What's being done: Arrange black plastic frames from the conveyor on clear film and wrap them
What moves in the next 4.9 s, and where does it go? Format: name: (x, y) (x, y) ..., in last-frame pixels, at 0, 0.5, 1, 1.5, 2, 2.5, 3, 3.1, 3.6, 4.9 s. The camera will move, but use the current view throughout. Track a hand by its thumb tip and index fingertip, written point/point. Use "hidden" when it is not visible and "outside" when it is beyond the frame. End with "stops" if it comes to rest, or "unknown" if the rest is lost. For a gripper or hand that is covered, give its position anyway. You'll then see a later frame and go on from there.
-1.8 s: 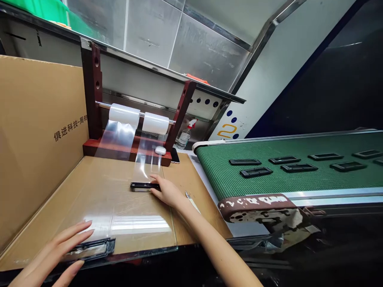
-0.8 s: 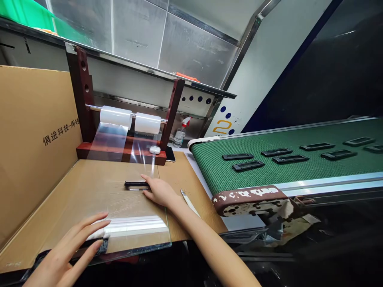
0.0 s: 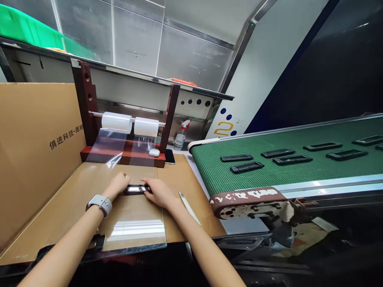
short black plastic frame: (137, 190) (149, 192) (142, 193) (140, 190) (139, 190) (140, 191) (135, 195) (134, 198) (133, 209) (140, 234)
narrow clear film strip: (142, 158) (143, 161) (142, 160) (142, 159) (142, 159) (142, 161) (141, 161) (140, 162) (140, 168) (143, 177)
left hand: (135, 172)/(132, 169) (136, 182)/(136, 185) (134, 179)/(134, 183) (133, 176)/(134, 180) (132, 175)/(134, 181) (130, 179)/(132, 179) (127, 181)/(129, 179) (126, 183)/(128, 181) (124, 193)/(128, 191) unknown
right hand: (145, 192)/(140, 180) (160, 197)/(152, 186) (152, 196)/(142, 187) (149, 194)/(139, 184) (148, 194)/(138, 185) (163, 177)/(150, 177) (169, 175)/(158, 180) (160, 186)/(163, 177) (146, 215)/(150, 187) (152, 246)/(148, 218)

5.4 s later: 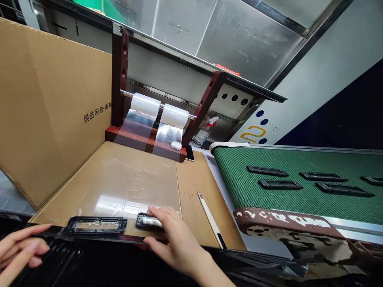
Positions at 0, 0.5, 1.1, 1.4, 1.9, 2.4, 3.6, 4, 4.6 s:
long black plastic frame: (97, 226) (103, 223) (105, 218) (105, 221) (101, 231) (102, 235) (92, 235) (93, 235) (90, 239)
wide clear film strip: (127, 159) (123, 159) (125, 159) (125, 159) (122, 160) (120, 161) (114, 161) (117, 161) (118, 160)
right hand: (146, 240)/(147, 207) (117, 239)/(115, 206) (120, 222)/(118, 200) (120, 225)/(119, 200) (105, 245)/(104, 218) (106, 242)/(103, 223) (94, 244)/(90, 224) (93, 244)/(88, 224) (88, 248)/(82, 230)

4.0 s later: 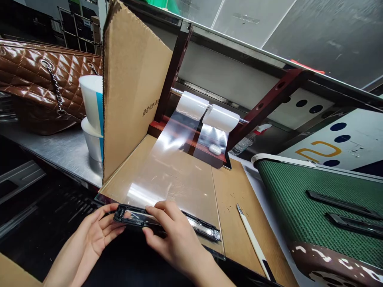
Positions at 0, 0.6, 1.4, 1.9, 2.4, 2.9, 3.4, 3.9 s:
short black plastic frame: (199, 227) (199, 227) (199, 227) (199, 227) (199, 227) (194, 226) (193, 224) (193, 222)
long black plastic frame: (144, 219) (142, 222) (143, 216) (144, 215) (146, 215) (140, 212) stops
left hand: (106, 206)/(115, 203) (139, 223)/(144, 212) (110, 216)/(127, 216) (96, 205)/(111, 199) (82, 210)/(96, 201) (171, 251)/(174, 227) (197, 224)/(190, 203) (190, 219)/(187, 203)
right hand: (147, 228)/(144, 209) (144, 231)/(140, 213) (140, 239)/(143, 207) (147, 227)/(144, 205) (153, 229)/(154, 203) (204, 249)/(206, 218) (207, 233)/(207, 208) (214, 236)/(210, 211)

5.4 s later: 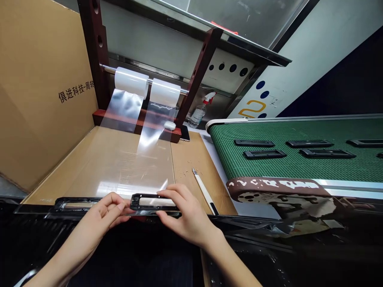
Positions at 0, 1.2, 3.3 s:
short black plastic frame: (156, 203) (144, 205) (149, 201)
left hand: (128, 198)/(125, 207) (106, 206)/(116, 200) unknown
right hand: (160, 209)/(157, 195) (147, 212)/(143, 195) (158, 209)/(152, 191)

